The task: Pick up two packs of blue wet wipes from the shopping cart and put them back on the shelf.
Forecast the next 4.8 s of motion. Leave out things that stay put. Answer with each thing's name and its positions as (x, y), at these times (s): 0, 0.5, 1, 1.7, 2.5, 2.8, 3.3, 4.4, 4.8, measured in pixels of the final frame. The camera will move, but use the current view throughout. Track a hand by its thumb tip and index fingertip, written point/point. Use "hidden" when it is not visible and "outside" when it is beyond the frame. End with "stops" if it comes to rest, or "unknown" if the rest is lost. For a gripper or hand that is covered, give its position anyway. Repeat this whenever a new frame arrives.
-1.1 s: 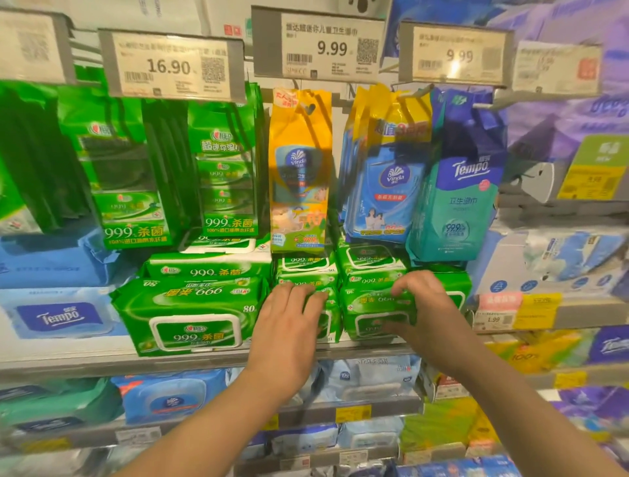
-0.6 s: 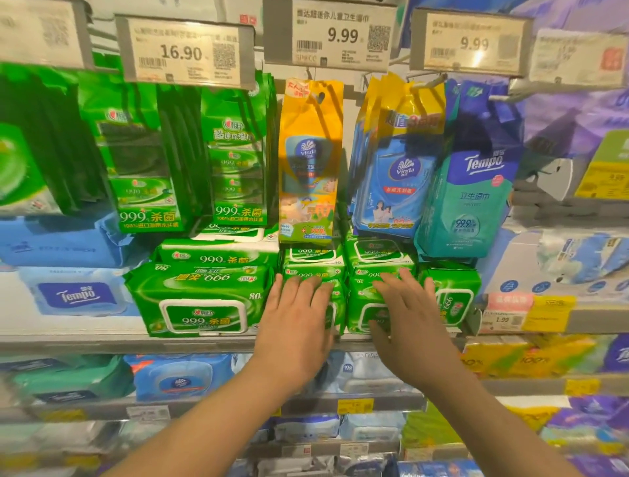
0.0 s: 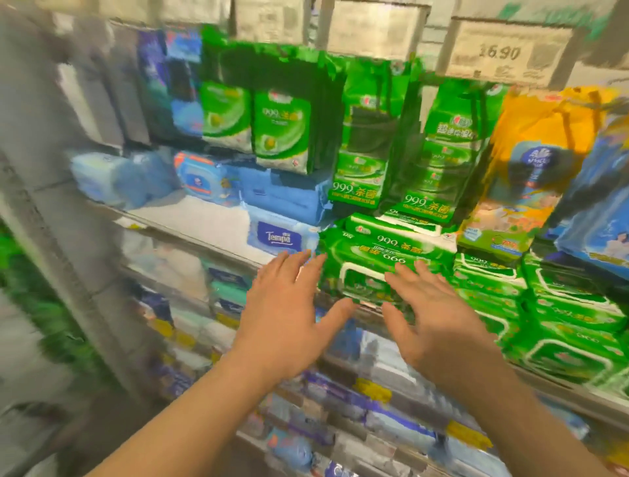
left hand: (356, 301)/(328, 257) outside outside outside outside outside outside outside outside
right hand: (387, 306)/(388, 275) (46, 290)/(59, 264) outside outside outside outside outside outside outside

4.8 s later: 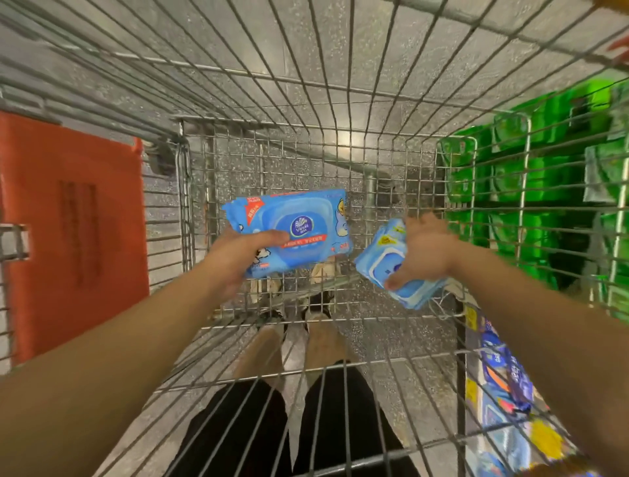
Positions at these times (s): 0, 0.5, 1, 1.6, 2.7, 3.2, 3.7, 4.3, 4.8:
blue wet wipes pack with red label: (292, 231) (250, 205) hidden hidden hidden hidden hidden hidden hidden
light blue wet wipes multipack: (400, 264) (440, 290) hidden hidden hidden hidden hidden hidden hidden
left hand: (290, 240)/(283, 227) (232, 252)/(236, 206) unknown
right hand: (380, 288)/(408, 212) (431, 284)/(415, 275) unknown

